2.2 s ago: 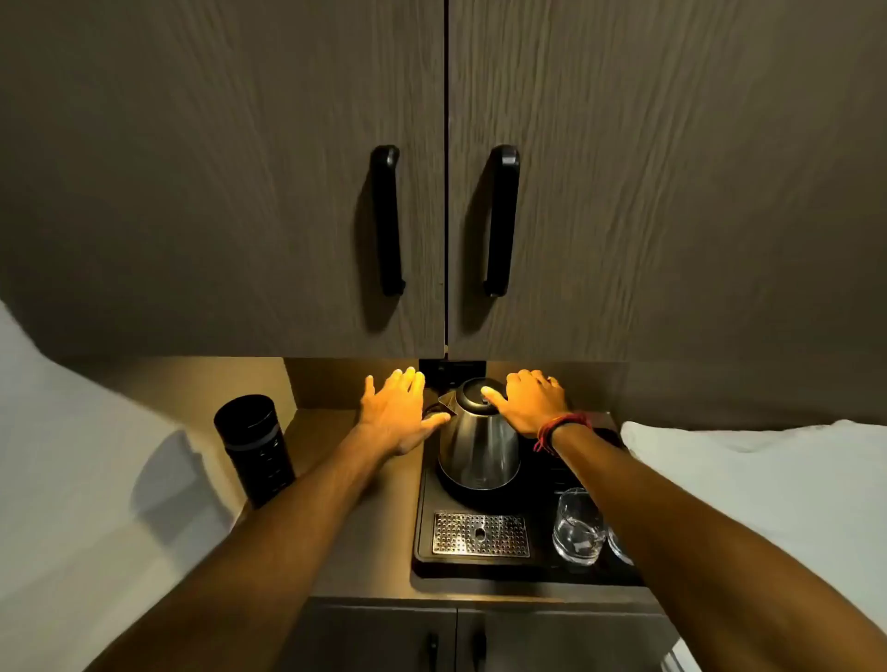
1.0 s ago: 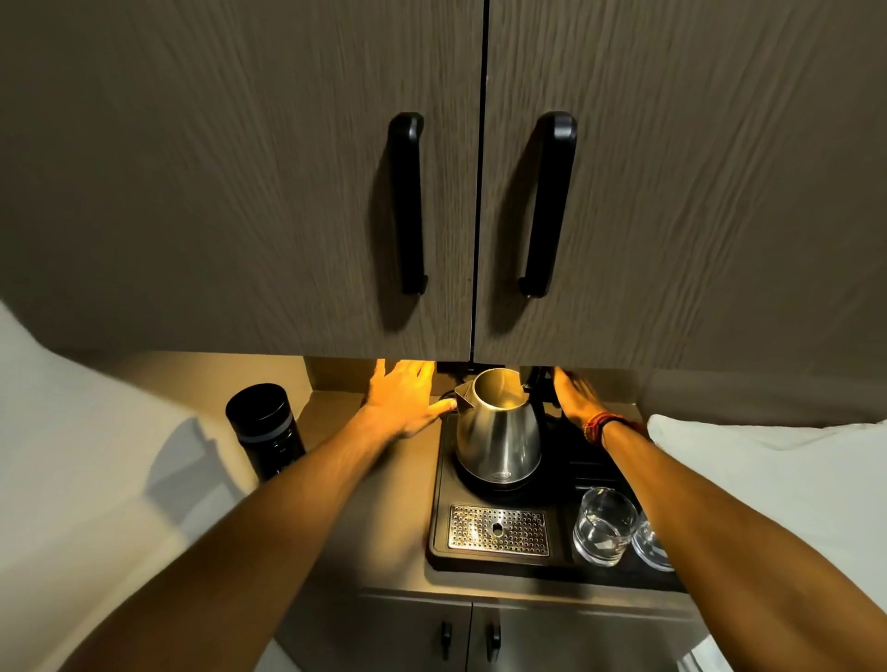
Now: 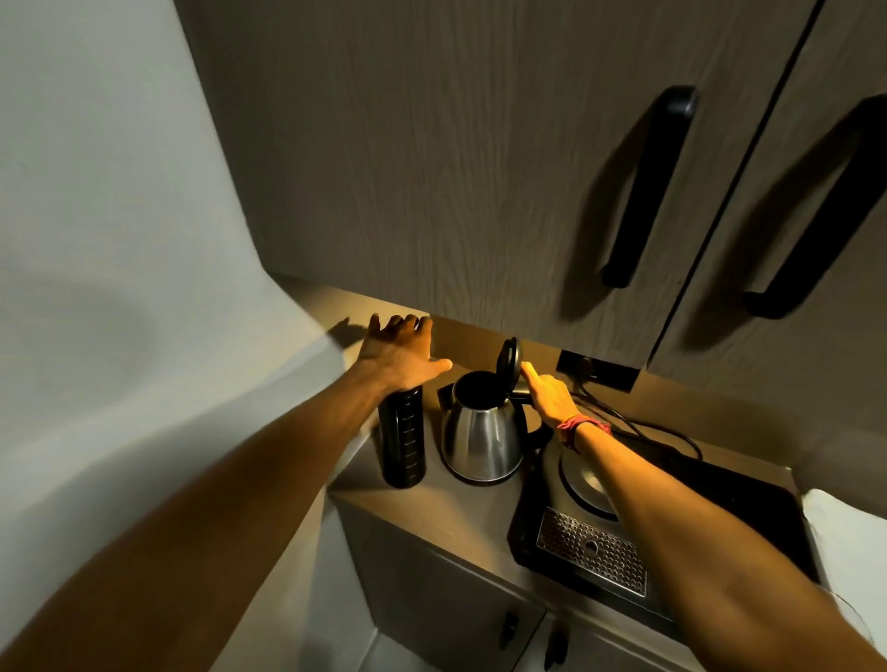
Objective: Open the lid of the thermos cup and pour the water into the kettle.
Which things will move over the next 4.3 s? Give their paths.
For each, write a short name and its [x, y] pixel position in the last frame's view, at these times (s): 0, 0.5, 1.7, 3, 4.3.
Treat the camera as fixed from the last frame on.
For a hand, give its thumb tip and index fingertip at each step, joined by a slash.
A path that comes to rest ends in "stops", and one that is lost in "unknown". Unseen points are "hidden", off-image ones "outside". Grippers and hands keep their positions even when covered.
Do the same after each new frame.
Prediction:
tall black thermos cup: [402, 430] [402, 430] [402, 430] [412, 422] [411, 401]
round black thermos lid: [401, 360] [406, 360] [468, 510] [459, 508] [459, 508]
left hand: [448, 363]/[427, 317] [427, 375]/[412, 327] [479, 521]/[481, 474] [454, 405]/[427, 374] [455, 413]/[436, 372]
right hand: [549, 380]/[537, 398] [530, 371]/[536, 343] [530, 379]/[542, 352] [528, 379]/[545, 352] [527, 374]/[552, 350]

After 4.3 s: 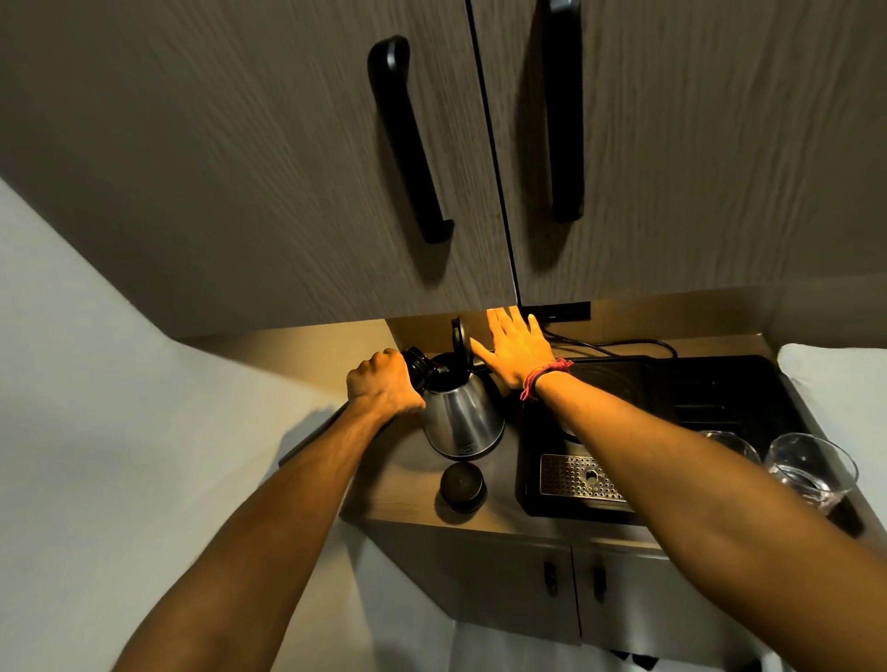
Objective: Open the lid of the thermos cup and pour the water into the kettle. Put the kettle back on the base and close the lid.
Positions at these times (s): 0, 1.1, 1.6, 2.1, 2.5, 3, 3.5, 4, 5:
tall black thermos cup: [353, 409] [352, 406] [390, 431] [372, 427] [352, 427] stops
round black thermos lid: [462, 485] [462, 485] [462, 485] [462, 485] [462, 485] [462, 485] [462, 485] [461, 485] [349, 369]
left hand: [420, 401]/[391, 370] [409, 403]/[386, 368] [432, 394]/[397, 371] [403, 405]/[353, 381] [390, 358]/[358, 319] [466, 410]/[421, 353] [451, 449]/[437, 399] [470, 506]/[444, 463] [361, 391]/[333, 360]
right hand: [474, 340]/[494, 308] [474, 341]/[494, 308] [476, 342]/[490, 311] [438, 364]/[448, 331] [446, 361]/[446, 333] [452, 366]/[450, 343] [456, 417]/[458, 384] [464, 469]/[459, 461] [388, 430]/[373, 381]

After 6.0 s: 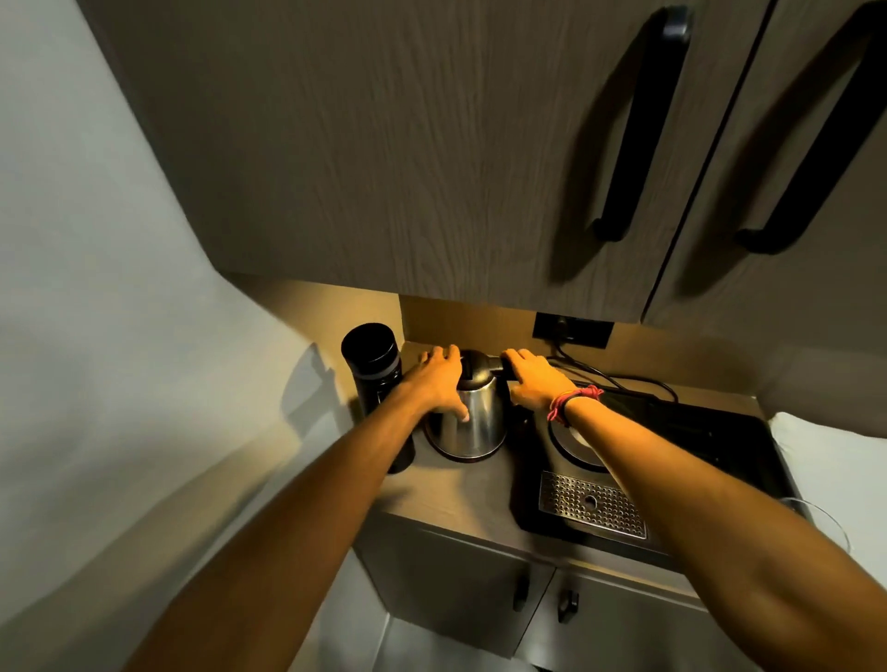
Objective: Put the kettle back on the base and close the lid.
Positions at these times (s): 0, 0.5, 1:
stainless steel electric kettle: [467, 410] [487, 405] [561, 385]
left hand: [469, 421]/[450, 348] [514, 401]/[472, 361] [607, 375]/[557, 342]
right hand: [513, 388]/[509, 364] [557, 376]/[553, 385] [645, 371]/[635, 377]

